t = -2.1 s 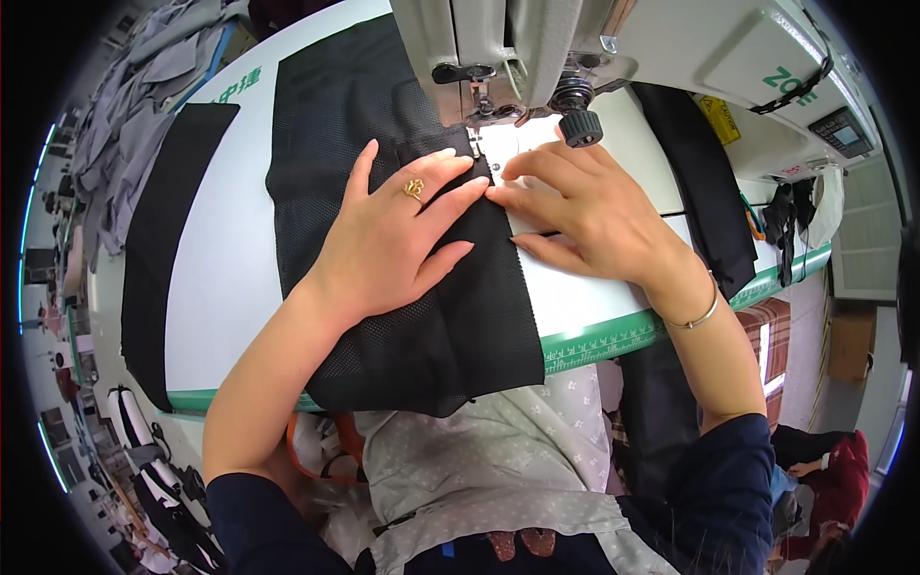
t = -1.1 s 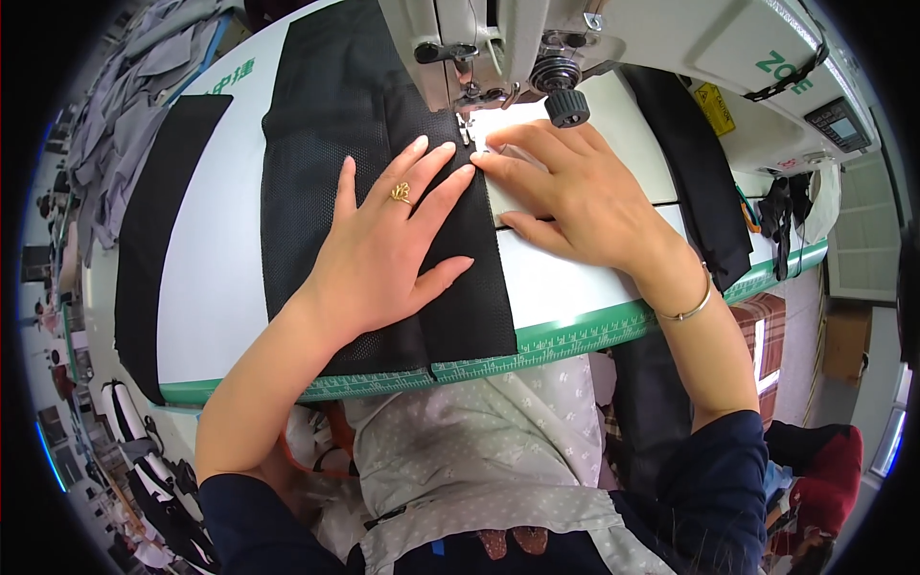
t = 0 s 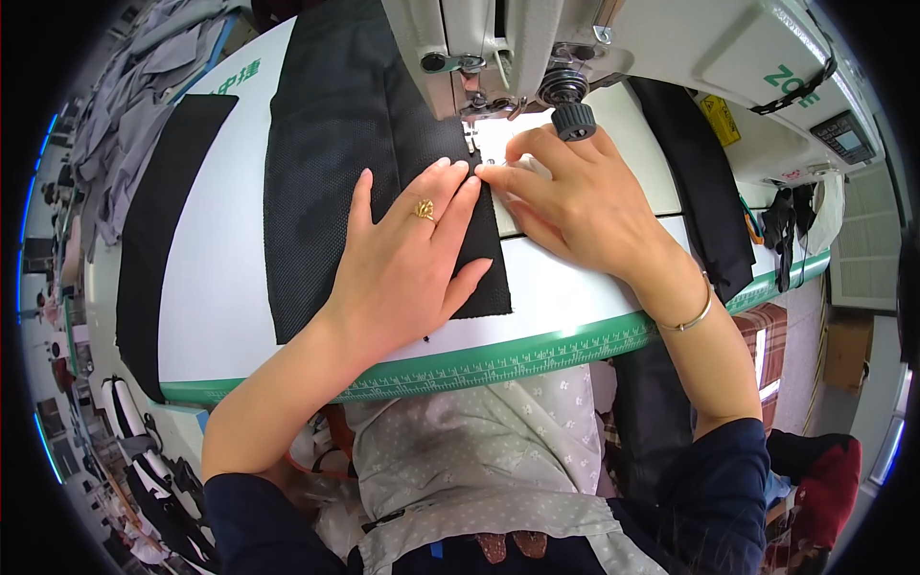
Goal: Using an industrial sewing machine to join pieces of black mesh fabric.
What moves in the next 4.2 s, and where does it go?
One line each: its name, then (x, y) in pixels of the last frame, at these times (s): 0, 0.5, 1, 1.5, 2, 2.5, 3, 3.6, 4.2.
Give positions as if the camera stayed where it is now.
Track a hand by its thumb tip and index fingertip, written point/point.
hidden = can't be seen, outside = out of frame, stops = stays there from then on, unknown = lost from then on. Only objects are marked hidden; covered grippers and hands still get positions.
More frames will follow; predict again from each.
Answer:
black mesh panel with fabric band: (367, 141) (360, 126) (354, 116) (359, 107) (365, 99) (354, 97) (357, 93) (348, 93) (335, 78)
left hand: (464, 261)/(472, 182) (452, 234)/(469, 173) (460, 223)/(469, 178) (454, 216)/(466, 187) (456, 245)/(472, 204) (462, 249)/(476, 189) (453, 247)/(455, 171) (460, 253)/(461, 172) (450, 208)/(448, 148)

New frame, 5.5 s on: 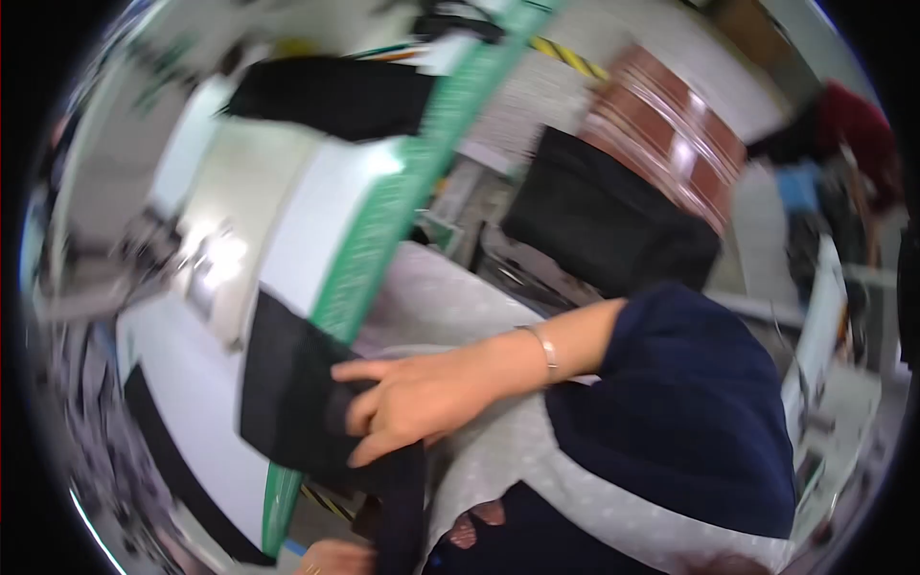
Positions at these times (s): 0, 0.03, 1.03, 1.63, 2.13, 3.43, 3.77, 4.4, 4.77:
black mesh panel with fabric band: (338, 424) (370, 430) (593, 236) (566, 220) stops
black mesh panel: (180, 474) (180, 474) (180, 474) (185, 464) (184, 481) (265, 351) (230, 367) stops
black fabric strip: (338, 98) (338, 98) (338, 98) (338, 98) (338, 98) (319, 96) (278, 126) (257, 408) (266, 362)
left hand: (358, 530)/(351, 502) (352, 518)/(344, 487) (562, 273)/(564, 254) (243, 526)/(240, 525) (274, 492)/(268, 490) (299, 391)/(255, 343) (280, 358)/(275, 309) (236, 397)/(224, 351) (210, 323)/(210, 317)
right hand: (420, 442)/(377, 442) (435, 435)/(405, 436) (673, 215)/(679, 196) (581, 192)/(575, 176) (365, 451)/(297, 391) (379, 96)/(368, 82) (311, 103)/(307, 96) (369, 443)/(339, 411) (341, 415)/(329, 409)

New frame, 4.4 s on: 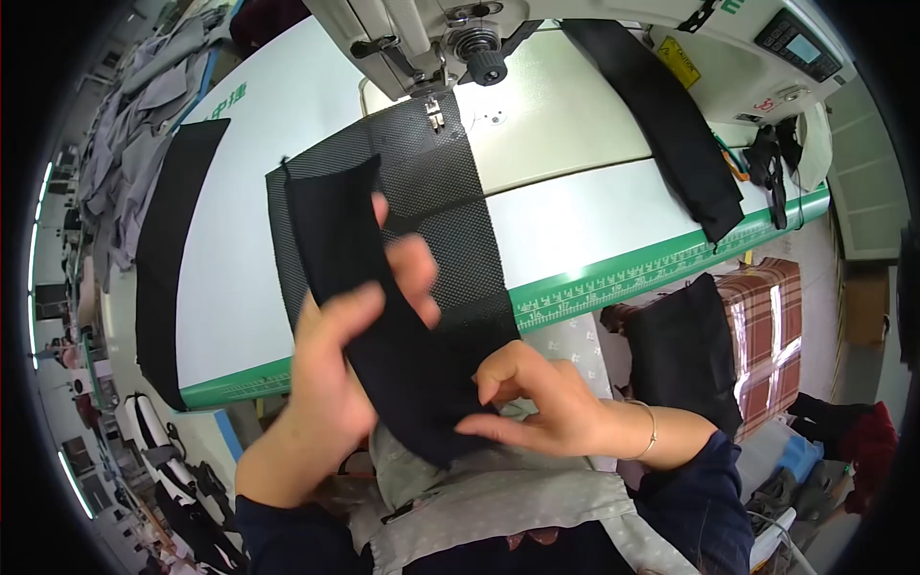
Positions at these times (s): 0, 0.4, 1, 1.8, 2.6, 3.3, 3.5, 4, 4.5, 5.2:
black mesh panel: (402, 259) (402, 259) (328, 288) (341, 301) (344, 315) (100, 333) (206, 278) (299, 216) (323, 210) (304, 195)
black fabric strip: (367, 309) (398, 263) (381, 269) (390, 289) (396, 302) (294, 286) (273, 282) (363, 223) (374, 210) (356, 191)
left hand: (362, 283)/(369, 213) (358, 166)/(357, 160) (362, 179)/(347, 178) (350, 159)/(341, 153) (310, 170)/(309, 156) (160, 537)/(159, 531) (312, 463)/(305, 458) (398, 295)/(374, 207) (405, 266)/(384, 180) (357, 173)/(352, 111)
right hand: (463, 433)/(471, 388) (453, 386)/(451, 374) (456, 407)/(444, 388) (457, 384)/(445, 375) (461, 391)/(467, 389) (113, 174)/(103, 168) (269, 183)/(252, 179) (392, 182)/(370, 177) (458, 192)/(474, 182) (457, 230)/(427, 208)

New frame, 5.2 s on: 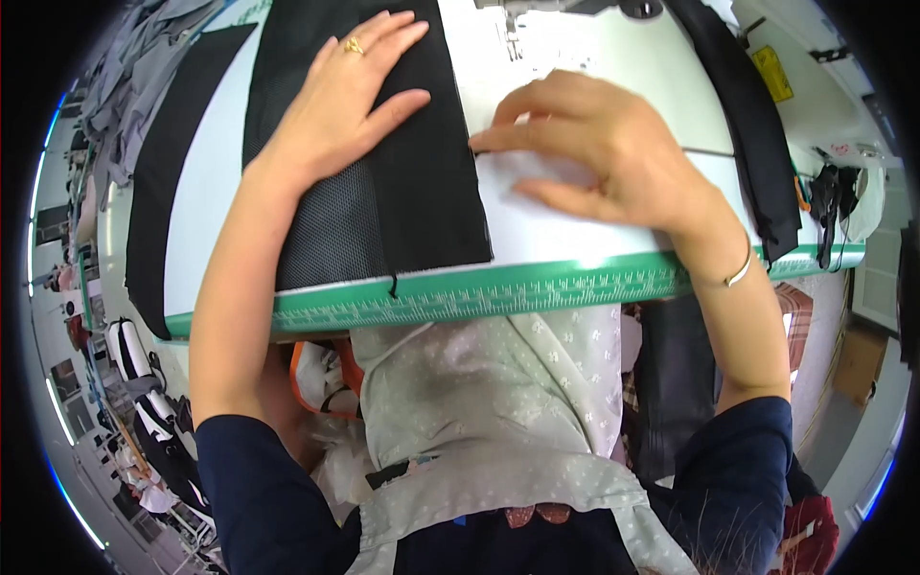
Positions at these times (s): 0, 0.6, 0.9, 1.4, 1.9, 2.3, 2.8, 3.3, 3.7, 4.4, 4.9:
black mesh panel: (352, 108) (373, 129) (328, 139) (318, 215) (341, 208) (344, 194) (351, 191) (345, 182) (355, 171) (349, 192) (349, 194)
black fabric strip: (410, 115) (436, 135) (395, 117) (354, 163) (353, 142) (336, 126) (332, 129) (333, 122) (341, 116) (328, 139) (326, 138)
left hand: (416, 95)/(425, 28) (443, 187)/(444, 94) (387, 95)/(362, 41) (342, 151)/(286, 130) (449, 158)/(467, 127) (470, 127)/(454, 111) (480, 112)/(455, 103) (451, 198)/(499, 119) (482, 173)/(504, 83) (463, 139)/(472, 90) (487, 105)/(474, 83)
right hand: (529, 181)/(501, 149) (533, 171)/(522, 150) (531, 160)/(529, 146) (525, 229)/(504, 204) (537, 224)/(541, 202) (564, 158)/(577, 151) (549, 172)/(540, 148) (549, 153)/(535, 131) (552, 117)/(538, 95) (536, 129)/(543, 125) (536, 130)/(547, 126)

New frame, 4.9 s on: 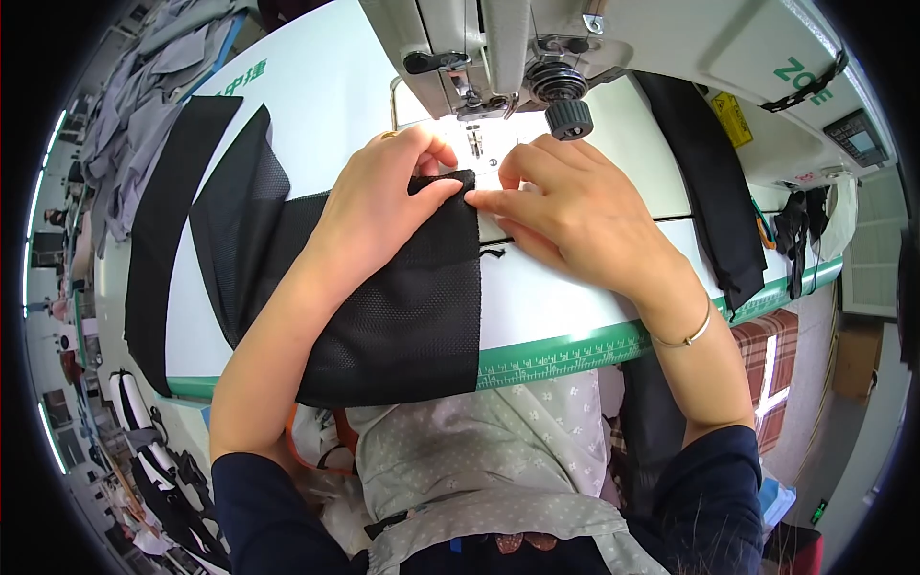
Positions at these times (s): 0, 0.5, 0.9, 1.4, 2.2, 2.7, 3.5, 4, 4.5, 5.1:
black mesh panel: (331, 280) (331, 283) (326, 281) (331, 276) (338, 272) (338, 262) (337, 241) (338, 231) (353, 241) (525, 285)
black fabric strip: (306, 227) (305, 228) (304, 228) (316, 222) (321, 216) (319, 210) (319, 187) (317, 175) (335, 167) (447, 303)
left hand: (452, 186)/(439, 165) (449, 179)/(434, 172) (441, 181)/(429, 161) (448, 268)/(462, 184) (464, 252)/(470, 166) (464, 234)/(468, 156) (460, 243)/(469, 168) (463, 208)/(467, 145) (332, 187)/(319, 133) (457, 256)/(464, 170)
right hand: (497, 212)/(508, 205) (499, 214)/(499, 205) (504, 232)/(485, 207) (508, 227)/(487, 195) (512, 208)/(493, 178) (514, 202)/(499, 166) (516, 197)/(505, 177) (524, 185)/(518, 170) (499, 300)/(478, 264) (508, 334)/(496, 251)

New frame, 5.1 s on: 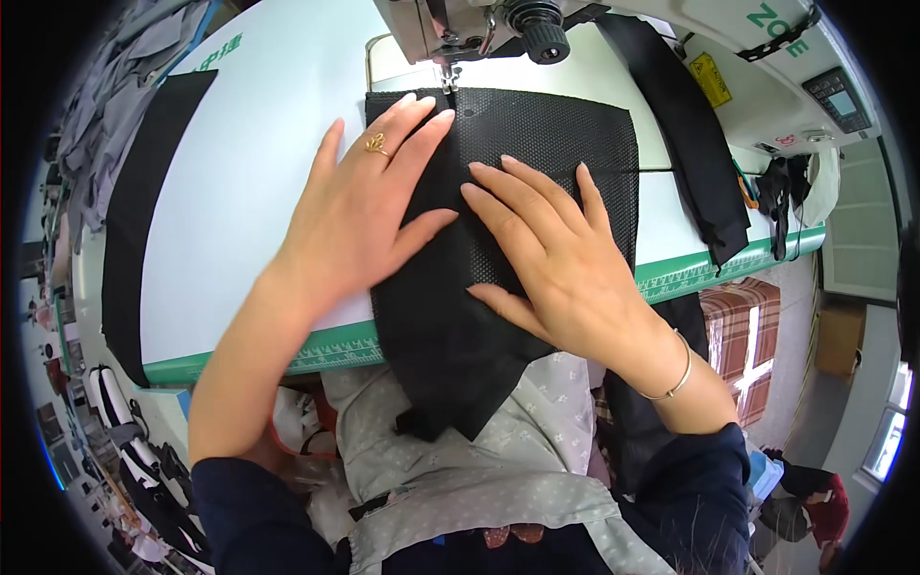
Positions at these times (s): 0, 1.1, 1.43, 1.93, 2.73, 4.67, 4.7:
black mesh panel: (503, 244) (517, 222) (526, 216) (513, 224) (507, 194) (482, 173) (483, 171)
black fabric strip: (424, 266) (443, 241) (447, 226) (430, 235) (432, 208) (407, 137) (407, 135)
left hand: (433, 214)/(440, 125) (409, 162)/(437, 127) (402, 383)/(406, 361) (452, 370)/(451, 358) (422, 255)/(463, 173) (404, 281)/(414, 190) (413, 280)/(423, 186)
right hand: (487, 292)/(473, 203) (509, 235)/(472, 156) (642, 350)/(641, 330) (624, 329)/(651, 310) (523, 330)/(497, 267) (521, 243)/(482, 164) (520, 243)/(482, 164)

